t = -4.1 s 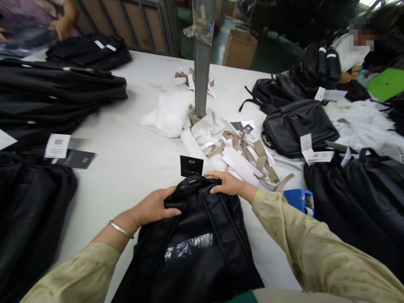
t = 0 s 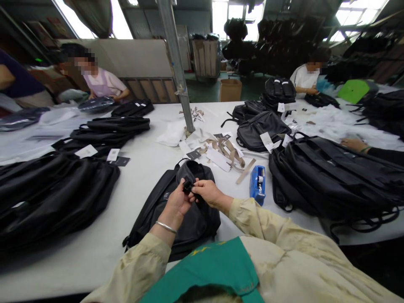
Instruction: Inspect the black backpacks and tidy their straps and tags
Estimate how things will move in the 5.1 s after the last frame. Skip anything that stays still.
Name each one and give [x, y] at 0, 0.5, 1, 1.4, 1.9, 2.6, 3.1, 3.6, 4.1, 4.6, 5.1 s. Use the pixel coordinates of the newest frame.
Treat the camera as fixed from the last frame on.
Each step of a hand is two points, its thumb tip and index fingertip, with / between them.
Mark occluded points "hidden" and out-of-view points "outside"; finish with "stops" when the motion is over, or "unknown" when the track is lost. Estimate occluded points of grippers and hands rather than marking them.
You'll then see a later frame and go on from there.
black backpack with shiny back strip: [180, 210] [167, 207] [170, 206] [181, 213] [180, 211] [180, 211] [181, 210] [179, 210] [186, 215] [177, 204] [180, 203]
left hand: [184, 178]/[196, 178] [180, 174]/[194, 177] [182, 174]/[195, 177] [174, 167]/[182, 166] [177, 167]/[185, 166] [176, 164]/[186, 164] [175, 164]/[181, 164] [173, 164]/[178, 165] [165, 170]/[172, 164] [180, 208]/[183, 207] [194, 220]/[195, 220]
right hand: [190, 190]/[192, 191] [185, 187]/[188, 192] [187, 189]/[190, 195] [196, 204]/[198, 209] [199, 193]/[198, 194] [194, 196]/[199, 195] [197, 200]/[202, 197] [196, 202]/[202, 201] [197, 201]/[197, 202] unknown

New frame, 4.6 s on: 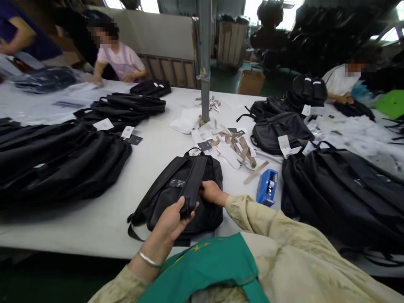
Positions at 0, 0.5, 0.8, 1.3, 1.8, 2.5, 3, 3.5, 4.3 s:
brown and white paper strip: [256, 173] [256, 173] [256, 173] [256, 173] [257, 162] [203, 205] [205, 203] [207, 201] [190, 201]
left hand: [186, 200]/[189, 199] [197, 214]/[199, 214] [198, 197]/[201, 194] [199, 198]/[198, 196] [196, 197]/[194, 196] [186, 190]/[188, 191] [195, 198]/[200, 201] [198, 202]/[196, 206] [192, 201]/[193, 208]

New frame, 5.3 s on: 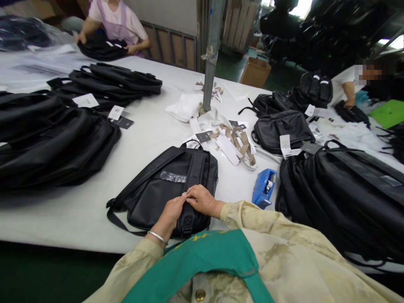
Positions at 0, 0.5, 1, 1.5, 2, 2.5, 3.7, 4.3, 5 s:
right hand: [186, 200]/[186, 198] [200, 200]/[200, 193] [268, 194]/[266, 195] [264, 208]/[261, 207] [197, 199]/[198, 204] [188, 201]/[197, 203] [192, 194]/[199, 202] [193, 188]/[198, 198] [210, 199]/[216, 198]

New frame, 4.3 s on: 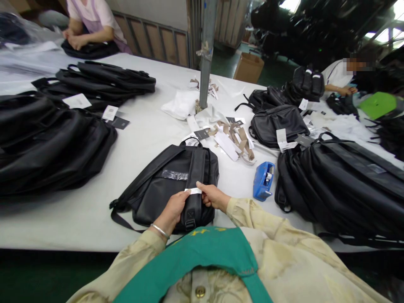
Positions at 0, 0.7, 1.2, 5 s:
black backpack with shiny back strip: [177, 185] [175, 191] [180, 189] [187, 189]
brown and white paper strip: [193, 191] [211, 190] stops
left hand: [192, 191]/[192, 194] [149, 178]/[147, 179] [140, 204]/[134, 206] [175, 169]/[177, 170]
right hand: [196, 184]/[202, 194] [212, 194]/[218, 192] [221, 198]/[221, 197] [173, 200]/[173, 205]

